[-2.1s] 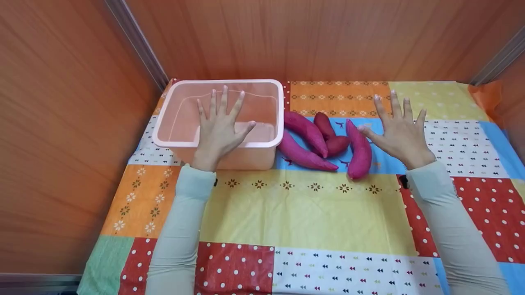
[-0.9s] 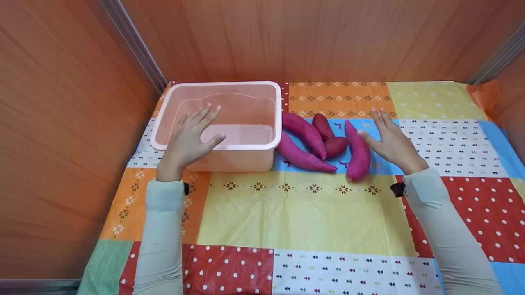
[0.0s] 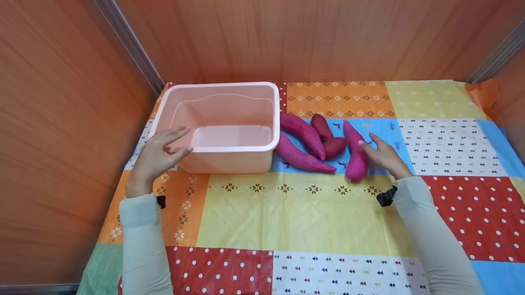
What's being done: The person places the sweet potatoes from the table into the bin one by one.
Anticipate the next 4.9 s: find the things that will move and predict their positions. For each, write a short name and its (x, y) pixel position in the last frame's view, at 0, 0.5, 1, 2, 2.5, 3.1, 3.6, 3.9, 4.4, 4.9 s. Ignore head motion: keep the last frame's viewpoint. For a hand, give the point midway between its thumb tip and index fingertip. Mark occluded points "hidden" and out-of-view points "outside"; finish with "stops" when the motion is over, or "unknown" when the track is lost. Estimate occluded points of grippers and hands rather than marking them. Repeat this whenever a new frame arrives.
tapered magenta sweet potato: (358, 152) (358, 152) (358, 152) (359, 150) (360, 147) (362, 140) (361, 136) (358, 133) (352, 127) (340, 120)
left hand: (187, 138) (183, 145) (181, 152) stops
right hand: (361, 136) (362, 140) (360, 144) (361, 144) (362, 141) (362, 133) (358, 129) (354, 126) (348, 119) (336, 112)

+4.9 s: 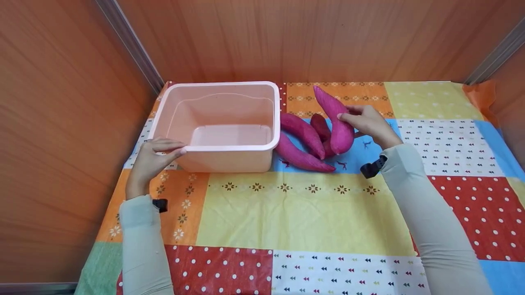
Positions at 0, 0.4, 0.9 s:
tapered magenta sweet potato: (340, 120) (334, 116) (325, 111)
right hand: (335, 111) (330, 107) (321, 102)

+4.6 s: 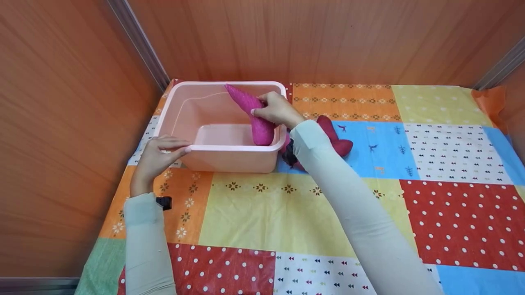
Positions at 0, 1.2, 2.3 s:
tapered magenta sweet potato: (257, 112) (252, 131) (248, 134)
right hand: (246, 110) (246, 114) (255, 105)

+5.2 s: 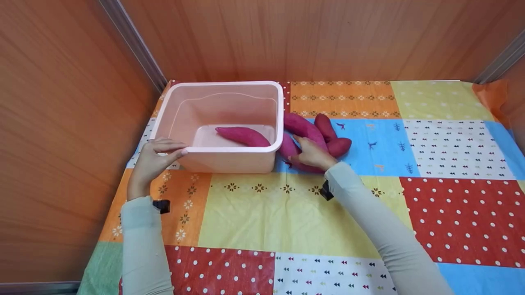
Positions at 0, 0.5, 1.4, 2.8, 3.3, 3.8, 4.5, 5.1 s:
right hand: (287, 146) (284, 150) (285, 149) (285, 149) (286, 147) (288, 145) (289, 140) (292, 135)

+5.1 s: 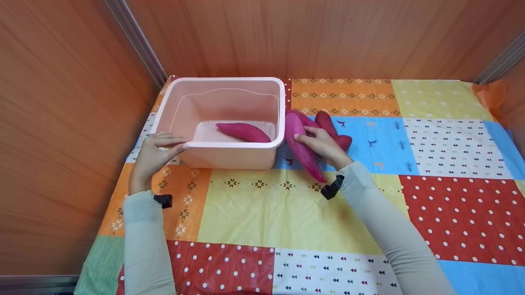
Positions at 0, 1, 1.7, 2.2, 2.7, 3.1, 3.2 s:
curved magenta sweet potato: (301, 147) (304, 138) (306, 127) (306, 120) (303, 112) (297, 106) (296, 105)
right hand: (293, 132) (295, 122) (296, 110) (296, 103) (293, 93) (288, 88) (287, 87)

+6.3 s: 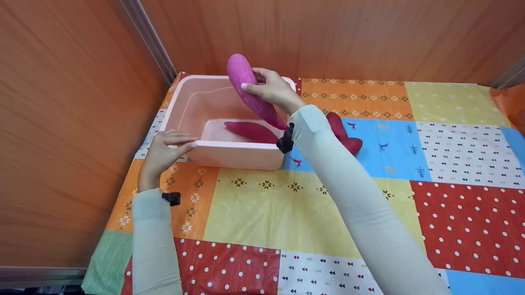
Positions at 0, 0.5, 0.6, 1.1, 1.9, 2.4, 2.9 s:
curved magenta sweet potato: (253, 93) (253, 100) (253, 102) (254, 109) (233, 138) stops
right hand: (241, 79) (242, 87) (241, 89) (240, 97) (244, 100) (245, 98) (250, 95)

